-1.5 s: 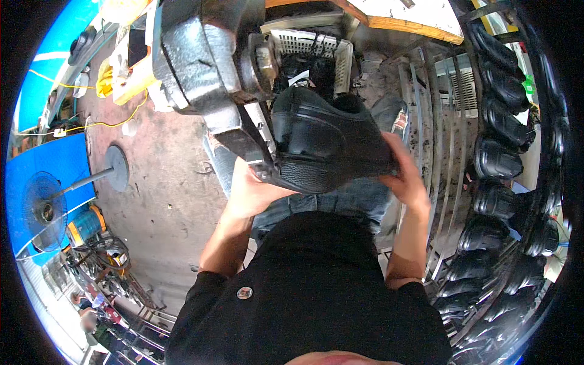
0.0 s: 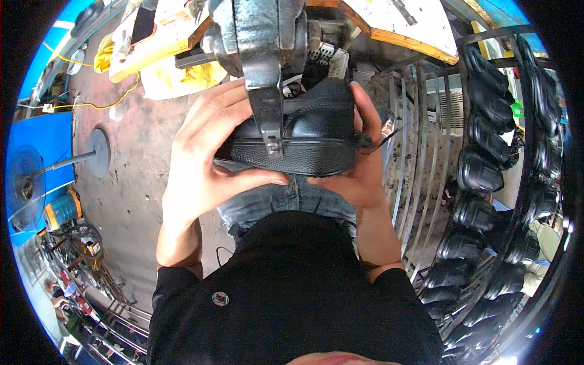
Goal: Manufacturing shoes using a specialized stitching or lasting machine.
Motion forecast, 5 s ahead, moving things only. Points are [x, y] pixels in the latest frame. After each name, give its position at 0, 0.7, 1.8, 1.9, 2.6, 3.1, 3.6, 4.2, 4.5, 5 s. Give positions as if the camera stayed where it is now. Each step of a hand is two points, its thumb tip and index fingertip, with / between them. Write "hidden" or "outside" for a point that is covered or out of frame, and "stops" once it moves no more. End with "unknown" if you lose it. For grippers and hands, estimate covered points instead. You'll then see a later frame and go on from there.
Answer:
black leather shoe: [297, 132] [357, 129] hidden hidden hidden hidden hidden hidden hidden hidden
black leather shoe: hidden hidden hidden hidden [391, 190] [335, 139] [271, 128] [258, 128] [263, 134] [290, 140]
left hand: [276, 177]/[261, 103] [322, 126]/[334, 111] [335, 192]/[353, 175] [335, 190]/[353, 174] [315, 184]/[313, 111] [283, 189]/[251, 112] [213, 169]/[190, 114] [269, 183]/[234, 99] [279, 166]/[271, 104] [279, 173]/[269, 122]
right hand: [308, 184]/[357, 85] [349, 204]/[383, 176] unknown

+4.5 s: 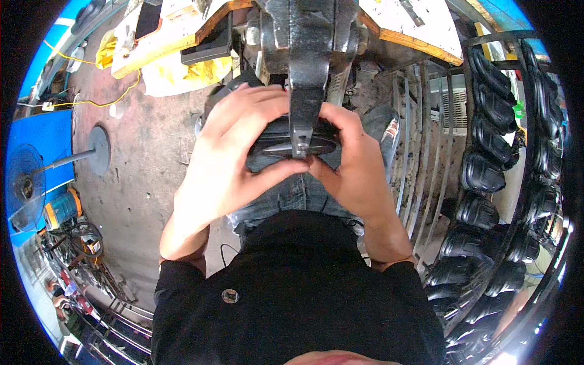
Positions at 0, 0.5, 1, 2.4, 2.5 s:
black leather shoe: [278, 132] [304, 139] [353, 130] [287, 142] [289, 142]
left hand: [294, 165]/[288, 102] [293, 171]/[283, 120] [289, 164]/[278, 105] [284, 168]/[290, 91] [285, 168]/[294, 91]
right hand: [302, 162]/[314, 108] [311, 167]/[335, 104] [394, 166]/[419, 103] [317, 173]/[336, 87] [316, 173]/[335, 87]

